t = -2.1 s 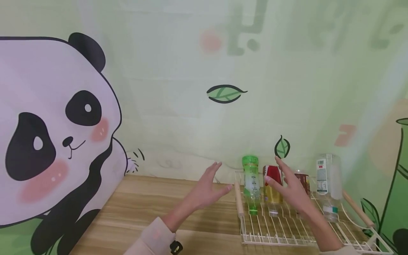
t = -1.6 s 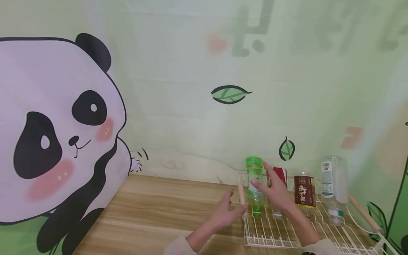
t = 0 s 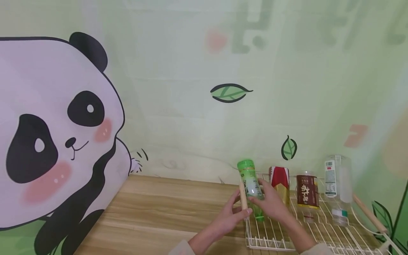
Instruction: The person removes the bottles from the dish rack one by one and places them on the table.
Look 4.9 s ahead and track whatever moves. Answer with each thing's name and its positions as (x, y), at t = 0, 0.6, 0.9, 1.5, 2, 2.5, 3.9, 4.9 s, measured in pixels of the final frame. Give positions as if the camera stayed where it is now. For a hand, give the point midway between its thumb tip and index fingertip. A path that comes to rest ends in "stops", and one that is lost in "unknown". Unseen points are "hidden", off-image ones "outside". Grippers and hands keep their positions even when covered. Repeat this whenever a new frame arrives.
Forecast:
green plastic bottle: (251, 186) (252, 187) (251, 187) (252, 179) (240, 184) (237, 196) (230, 196) (171, 149)
left hand: (241, 192) (241, 193) (241, 193) (230, 176) (233, 172) (227, 189) (221, 189) (170, 150)
right hand: (247, 182) (246, 187) (246, 188) (250, 182) (238, 182) (233, 192) (231, 188) (263, 168)

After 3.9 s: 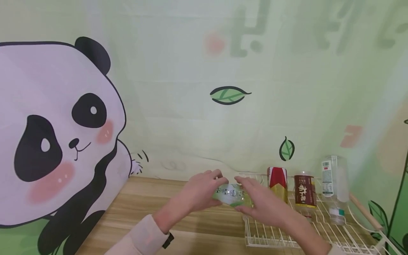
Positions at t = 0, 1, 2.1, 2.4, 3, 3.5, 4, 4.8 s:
green plastic bottle: (229, 195) (172, 149) (148, 171) (145, 177) stops
left hand: (221, 189) (171, 150) (150, 170) (147, 175) (146, 176) stops
right hand: (230, 188) (262, 168) (268, 170) (268, 171) (271, 174) (271, 175) (271, 178) (268, 188)

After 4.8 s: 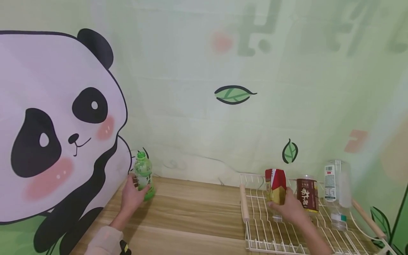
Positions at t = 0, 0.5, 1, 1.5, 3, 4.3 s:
bottle with red and gold label: (277, 191) (278, 187) (270, 179) (257, 177) (237, 197) (233, 198)
left hand: (146, 176) (144, 173) (147, 158) (195, 167) (228, 189) (222, 190)
right hand: (269, 190) (270, 188) (264, 181) (255, 181) (234, 191) (236, 187)

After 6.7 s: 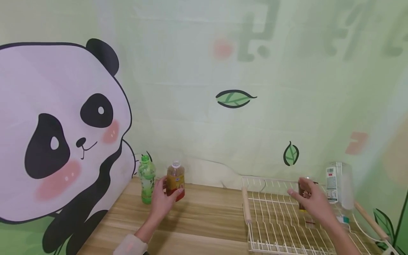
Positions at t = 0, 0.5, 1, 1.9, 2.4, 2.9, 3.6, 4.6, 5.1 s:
bottle with dark brown label: (306, 197) (306, 197) (313, 198) (313, 198) (310, 198) (310, 198) (308, 196) (284, 172) (263, 173)
left hand: (175, 178) (175, 180) (174, 181) (172, 183) (172, 184) (172, 186) (171, 186) (192, 172) (220, 170)
right hand: (285, 179) (290, 178) (301, 182) (305, 194) (299, 197) (299, 199) (300, 196) (279, 175) (260, 174)

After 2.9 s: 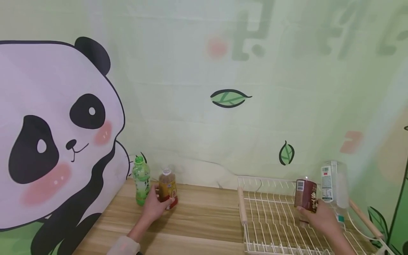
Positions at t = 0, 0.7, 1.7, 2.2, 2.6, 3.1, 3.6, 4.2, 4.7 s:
bottle with dark brown label: (305, 198) (304, 195) (280, 172) (258, 173) (247, 183) (244, 195) (237, 198) (233, 202) (231, 201)
left hand: (167, 187) (167, 187) (187, 173) (215, 171) (233, 175) (237, 186) (231, 190) (227, 196) (226, 194)
right hand: (295, 198) (295, 196) (275, 175) (255, 175) (248, 184) (241, 189) (235, 191) (231, 195) (229, 194)

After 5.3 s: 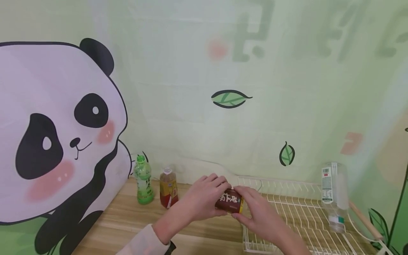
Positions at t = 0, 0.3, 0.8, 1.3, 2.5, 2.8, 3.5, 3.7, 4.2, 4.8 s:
bottle with dark brown label: (229, 201) (229, 202) (229, 203) (221, 192) (194, 180) (193, 185) (190, 191) stops
clear bottle with white label: (334, 193) (334, 193) (334, 193) (334, 193) (334, 193) (334, 193) (334, 193) (333, 192) (333, 192) (327, 189)
left hand: (225, 194) (224, 195) (224, 196) (217, 187) (192, 178) (191, 181) (188, 186) stops
right hand: (228, 195) (227, 195) (228, 196) (236, 187) (293, 167) (309, 169) (325, 177) (328, 180) (331, 185) (324, 185)

